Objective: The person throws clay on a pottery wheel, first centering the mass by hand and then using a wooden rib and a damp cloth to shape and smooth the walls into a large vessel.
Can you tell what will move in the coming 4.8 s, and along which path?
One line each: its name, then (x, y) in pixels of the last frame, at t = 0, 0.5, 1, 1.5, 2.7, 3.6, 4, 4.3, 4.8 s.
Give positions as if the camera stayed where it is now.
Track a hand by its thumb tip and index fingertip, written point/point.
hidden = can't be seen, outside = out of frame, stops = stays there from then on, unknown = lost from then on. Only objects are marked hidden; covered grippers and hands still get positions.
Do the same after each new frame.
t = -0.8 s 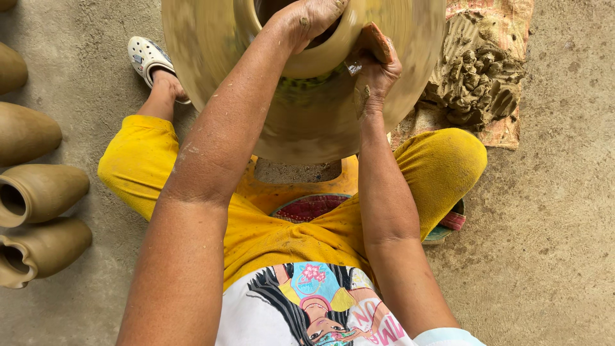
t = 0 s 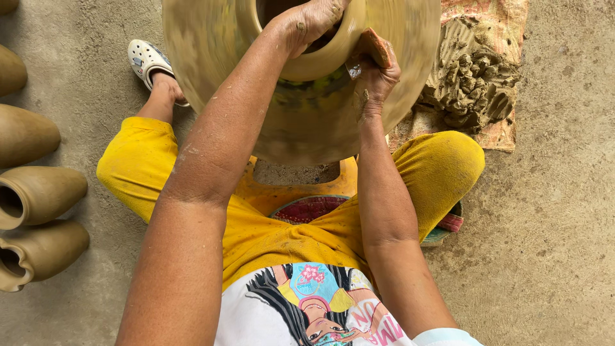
flat orange-brown wooden rib: (374, 47) (372, 50) (372, 60) (378, 78) (374, 79) (370, 77) (368, 77) (366, 79) (364, 84)
wet clay vessel: (300, 24) (298, 25) (294, 21) (302, 39) stops
left hand: (368, 30)/(341, 9) (369, 26)/(344, 6) outside/(342, 4) (358, 3)/(351, 29) (359, 4)/(349, 36) outside/(343, 59) outside/(338, 58) outside/(338, 56) outside/(346, 64)
right hand: (365, 48)/(372, 32) (364, 50)/(367, 36) (364, 59)/(366, 45) (368, 76)/(370, 60) (366, 73)/(366, 63) (362, 70)/(364, 61) (360, 70)/(362, 61) (361, 72)/(361, 63) (361, 78)/(359, 66)

